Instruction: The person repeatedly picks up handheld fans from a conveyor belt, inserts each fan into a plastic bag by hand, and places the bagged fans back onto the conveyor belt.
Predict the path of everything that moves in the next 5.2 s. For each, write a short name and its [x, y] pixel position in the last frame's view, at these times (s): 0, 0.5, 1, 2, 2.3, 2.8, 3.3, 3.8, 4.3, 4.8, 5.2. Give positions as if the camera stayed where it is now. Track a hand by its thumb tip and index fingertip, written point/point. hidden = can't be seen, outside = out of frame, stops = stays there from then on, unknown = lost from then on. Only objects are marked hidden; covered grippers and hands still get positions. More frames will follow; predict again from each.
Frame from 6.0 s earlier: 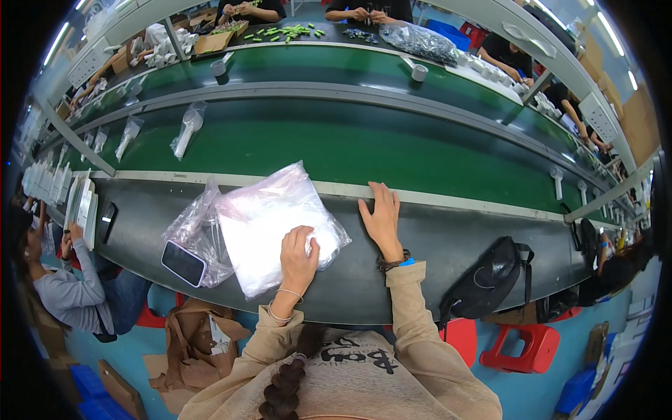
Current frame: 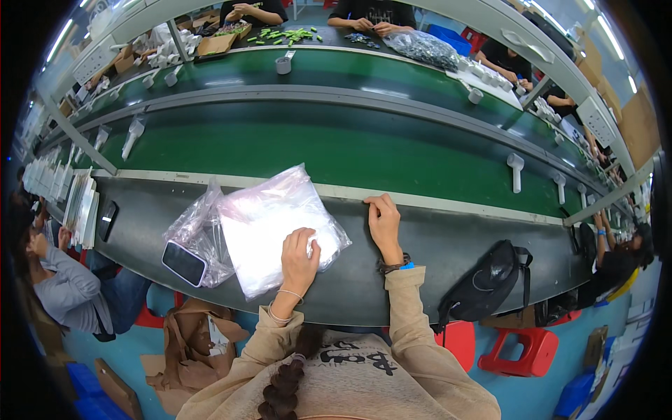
white handheld fan: [516, 170] [516, 170] [516, 170] [516, 170] [516, 170] [516, 170] [516, 170] [516, 170] [474, 173] [365, 168] [319, 235]
right hand: [373, 202]/[368, 200] [371, 202]/[367, 201] [368, 203]/[364, 201] [366, 204]/[362, 202] [365, 205]/[362, 203] [362, 207]/[367, 192] [360, 209]/[366, 195] [413, 159]/[417, 152] [464, 154]/[471, 142] [394, 168]/[413, 148] [347, 243]/[378, 222]

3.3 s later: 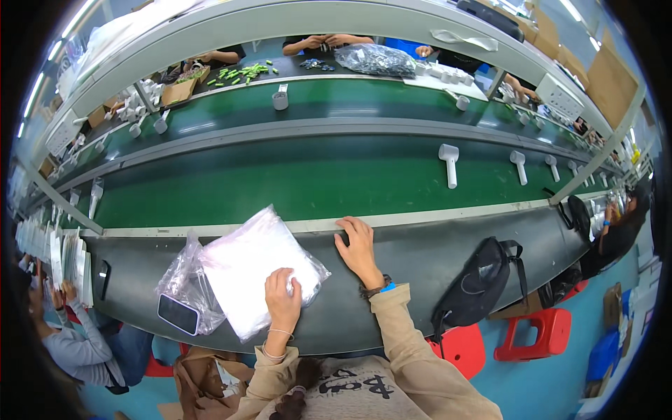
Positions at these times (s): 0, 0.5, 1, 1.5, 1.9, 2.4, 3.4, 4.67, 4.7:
white handheld fan: [449, 164] [449, 164] [447, 180] [329, 202] [295, 273] [271, 284] [320, 288] [290, 188] [290, 188]
clear plastic bag: hidden hidden hidden hidden [265, 293] [261, 289] [313, 284] [295, 191] [295, 191]
left hand: [293, 282]/[290, 271] [291, 282]/[284, 265] [289, 282]/[292, 272] [283, 272]/[288, 255] [274, 272]/[278, 252] [261, 266]/[268, 248] [279, 240]/[291, 234] [294, 288]/[294, 281] [295, 287]/[295, 281]
right hand: [337, 237]/[339, 223] [381, 177]/[384, 170] [435, 159]/[439, 145] [357, 194]/[373, 170] [324, 275]/[349, 252] [292, 291]/[279, 262] [303, 269]/[308, 258] [345, 187]/[344, 179] [345, 195]/[345, 188]

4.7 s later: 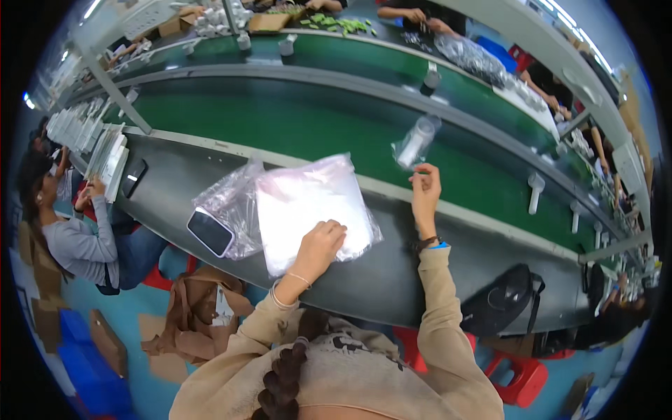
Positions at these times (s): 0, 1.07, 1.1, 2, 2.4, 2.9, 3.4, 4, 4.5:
white handheld fan: [534, 192] [534, 192] [534, 192] [534, 192] [512, 189] [464, 155] [368, 233] [354, 231] [372, 240]
clear plastic bag: hidden hidden hidden hidden hidden hidden [348, 233] [348, 231] [364, 233]
left hand: [344, 239]/[346, 233] [345, 232]/[342, 232] [343, 230]/[340, 229] [344, 229]/[339, 222] [337, 233]/[335, 221] [340, 231]/[339, 211] [350, 235]/[351, 211] [339, 206]/[351, 194] [340, 192]/[351, 190]
right hand: [418, 170]/[420, 163] [415, 205]/[413, 201] [414, 205]/[413, 201] [484, 161]/[494, 152] [512, 171]/[518, 162] [486, 144]/[497, 134] [377, 240]/[413, 228] [350, 237]/[351, 205] [373, 219]/[377, 215]

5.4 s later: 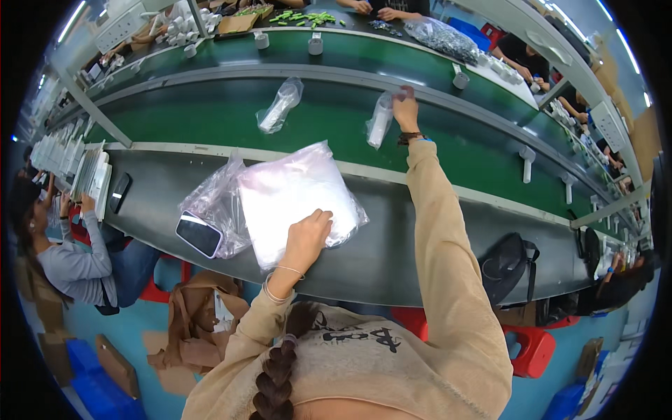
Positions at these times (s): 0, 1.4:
white handheld fan: [381, 118] [354, 110]
clear plastic bag: [380, 120] [353, 112]
left hand: [333, 223]/[332, 220] [324, 214]/[325, 207]
right hand: [397, 94]/[404, 90] [394, 178]/[392, 174]

